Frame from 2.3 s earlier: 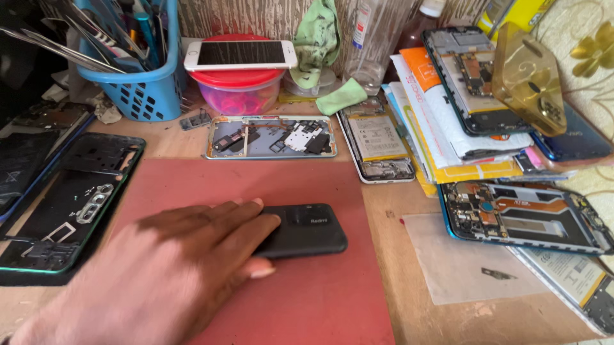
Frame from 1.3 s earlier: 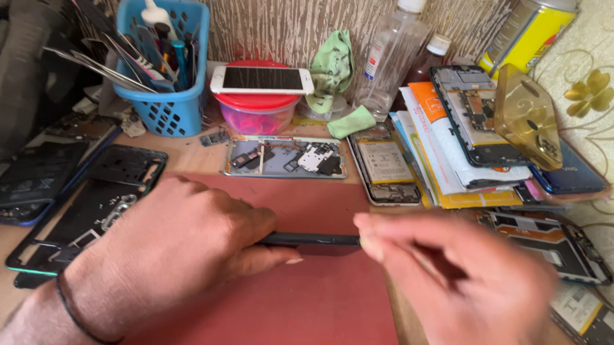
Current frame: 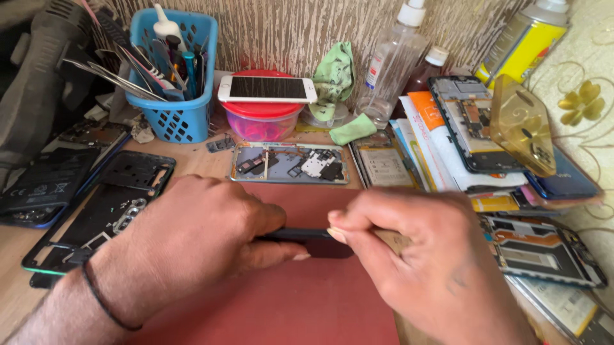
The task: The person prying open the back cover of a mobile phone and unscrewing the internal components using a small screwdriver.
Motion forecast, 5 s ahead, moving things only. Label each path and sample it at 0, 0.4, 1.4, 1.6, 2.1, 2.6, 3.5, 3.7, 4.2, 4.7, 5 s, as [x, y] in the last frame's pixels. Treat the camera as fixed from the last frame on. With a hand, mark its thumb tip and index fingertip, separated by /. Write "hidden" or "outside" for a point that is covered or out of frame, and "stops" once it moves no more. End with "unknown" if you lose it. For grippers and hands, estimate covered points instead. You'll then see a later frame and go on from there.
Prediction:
black Redmi smartphone: [297, 239] [299, 238] [300, 237] [301, 237] [297, 234] [298, 232] [281, 191] [275, 194] [266, 181] stops
black SIM card tray: hidden hidden [330, 228] [330, 228] hidden hidden [347, 235] stops
metal SIM ejector pin: hidden [395, 180] [394, 254] [394, 254] [394, 254] [394, 254] [394, 254] [394, 254] hidden hidden hidden
left hand: [292, 263]/[266, 237] [292, 259]/[265, 237] [295, 260]/[270, 237] [295, 259]/[271, 236] [298, 253]/[270, 228] [298, 254]/[268, 229] [269, 179]/[290, 186] [262, 185]/[283, 184] [261, 181]/[277, 162] stops
right hand: [346, 233]/[349, 230] [391, 202]/[382, 193] [352, 224]/[350, 225] [357, 223]/[365, 225] [374, 258]/[352, 208] [344, 218]/[337, 210] [344, 209]/[337, 209] [335, 183]/[312, 179] [312, 205]/[303, 181] stops

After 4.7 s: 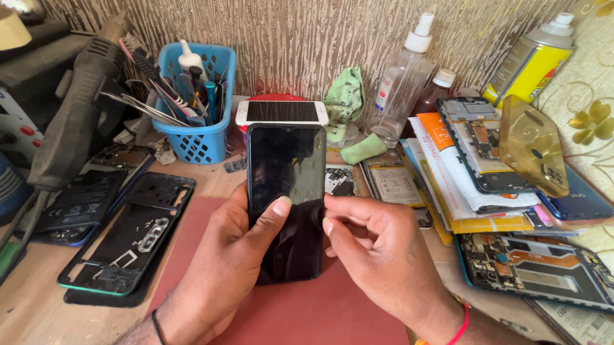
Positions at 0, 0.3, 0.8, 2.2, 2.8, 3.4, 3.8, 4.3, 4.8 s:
black Redmi smartphone: [286, 202] [286, 201] [287, 202] [287, 203] [288, 202] [282, 198] [290, 186] [320, 189] [339, 213]
left hand: [283, 201]/[297, 183] [283, 199]/[296, 183] [283, 198]/[296, 181] [237, 182]/[265, 179] [239, 180]/[267, 185] [238, 171]/[286, 174] [245, 177]/[258, 159] [272, 205]/[260, 183] [267, 203]/[280, 203]
right hand: [329, 225]/[321, 206] [328, 228]/[322, 205] [325, 234]/[317, 202] [324, 236]/[318, 200] [325, 237]/[318, 201] [311, 238]/[313, 208] [339, 217]/[335, 208] [366, 194]/[366, 173] [387, 165]/[380, 141]

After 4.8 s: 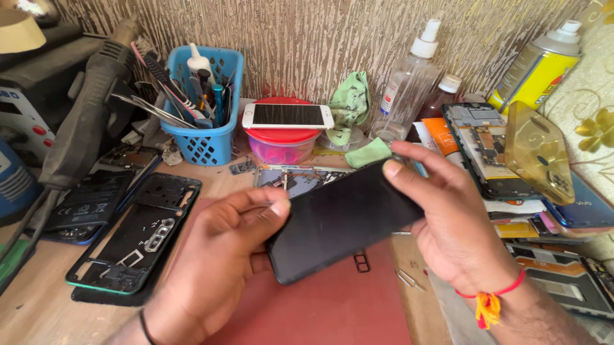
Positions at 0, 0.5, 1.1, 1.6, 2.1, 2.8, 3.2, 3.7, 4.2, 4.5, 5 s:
black Redmi smartphone: [343, 218] [336, 209] [273, 164] [273, 170] [277, 174] [279, 188] [284, 189] [292, 194] [303, 202] [300, 198] [318, 199]
left hand: [273, 208]/[286, 207] [280, 213]/[299, 205] [285, 167]/[295, 158] [279, 179]/[287, 163] [289, 184]/[286, 163] [294, 189]/[284, 173] [297, 189]/[291, 176] [306, 195]/[296, 177] [314, 209]/[305, 183] [315, 208]/[305, 180] [347, 252]/[319, 171]
right hand: [392, 172]/[385, 148] [386, 173]/[373, 169] [315, 204]/[301, 191] [325, 220]/[311, 216] [325, 234]/[314, 222] [330, 226]/[323, 229] [331, 224]/[324, 229] [331, 216]/[309, 194] [340, 199]/[313, 181] [336, 198]/[311, 191] [366, 187]/[355, 119]

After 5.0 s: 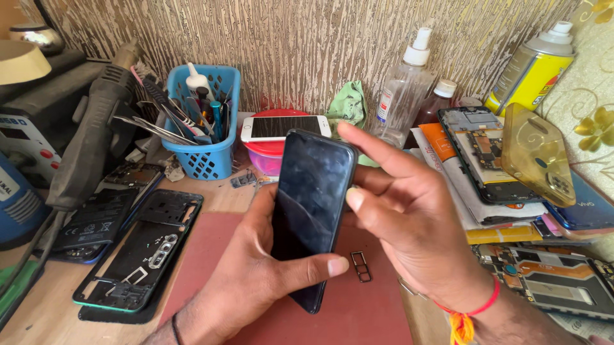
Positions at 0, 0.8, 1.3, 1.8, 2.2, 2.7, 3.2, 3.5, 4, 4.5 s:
black Redmi smartphone: [310, 213] [310, 208] [311, 215] [301, 253] [298, 258] [285, 248] [286, 250] [289, 259] [299, 266] [302, 268]
left hand: [340, 265]/[312, 184] [333, 273]/[301, 177] [306, 263]/[282, 195] [272, 290]/[283, 219] [260, 288]/[287, 224] [252, 276]/[270, 228] [258, 272]/[271, 219] [260, 278]/[278, 234] [267, 280]/[287, 231] [271, 279]/[291, 233]
right hand: [355, 200]/[343, 133] [380, 197]/[357, 171] [378, 217]/[345, 178] [362, 242]/[329, 219] [360, 245]/[337, 234] [353, 255]/[317, 229] [339, 259]/[307, 221] [346, 256]/[323, 236] [358, 263]/[334, 248] [351, 264]/[325, 249]

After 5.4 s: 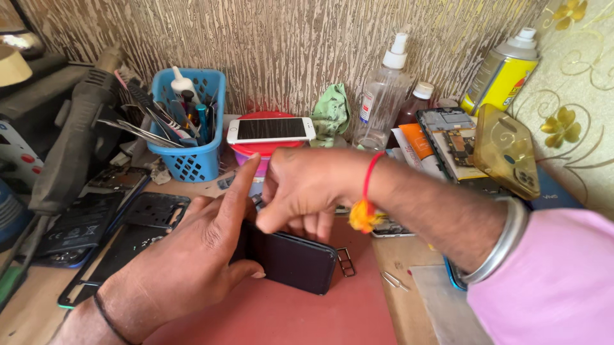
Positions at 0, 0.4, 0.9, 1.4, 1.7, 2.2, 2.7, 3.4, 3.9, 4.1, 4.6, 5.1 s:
black Redmi smartphone: [288, 261] [287, 244] [258, 183] [253, 186] [254, 189] [260, 194] [281, 209] [300, 207] [298, 199] [298, 198] [296, 223] [286, 248]
left hand: [258, 276]/[251, 160] [258, 260]/[254, 151] [302, 199]/[256, 142] [287, 194]/[254, 154] [293, 199]/[251, 155] [296, 200]/[253, 157] [286, 194]/[267, 151] [329, 253]/[260, 158] [317, 250]/[258, 145] [311, 250]/[262, 143] [269, 272]/[282, 168] [239, 274]/[287, 198]
right hand: [274, 229]/[283, 218] [304, 272]/[324, 264] [303, 278]/[281, 256] [305, 277]/[276, 240] [304, 280]/[285, 248] [309, 281]/[292, 260] [310, 237]/[303, 152] [341, 177]/[322, 142] [355, 175]/[336, 153] [360, 174]/[342, 158] [347, 224]/[312, 168] [339, 224]/[323, 213]

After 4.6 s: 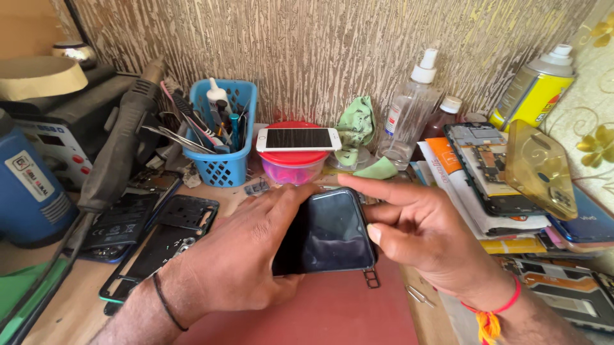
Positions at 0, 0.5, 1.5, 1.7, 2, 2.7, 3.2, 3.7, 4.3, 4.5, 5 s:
black Redmi smartphone: [324, 233] [313, 256] [308, 199] [305, 202] [283, 200] [288, 205] [327, 208] [348, 220] [360, 261] [357, 274] [355, 280]
left hand: [296, 278]/[313, 179] [267, 279]/[317, 208] [343, 216]/[312, 178] [339, 216]/[309, 176] [307, 198]/[291, 179] [320, 216]/[292, 172] [334, 262]/[306, 166] [344, 274]/[326, 170] [330, 297]/[363, 209] [318, 302]/[363, 228] [311, 258]/[353, 197]
right hand: [374, 236]/[342, 180] [365, 236]/[349, 224] [350, 241]/[333, 215] [343, 244]/[325, 217] [336, 279]/[306, 216] [344, 245]/[331, 205] [377, 220]/[358, 170] [408, 225]/[378, 191] [407, 259]/[377, 213] [411, 261]/[385, 239] [405, 295]/[376, 256]

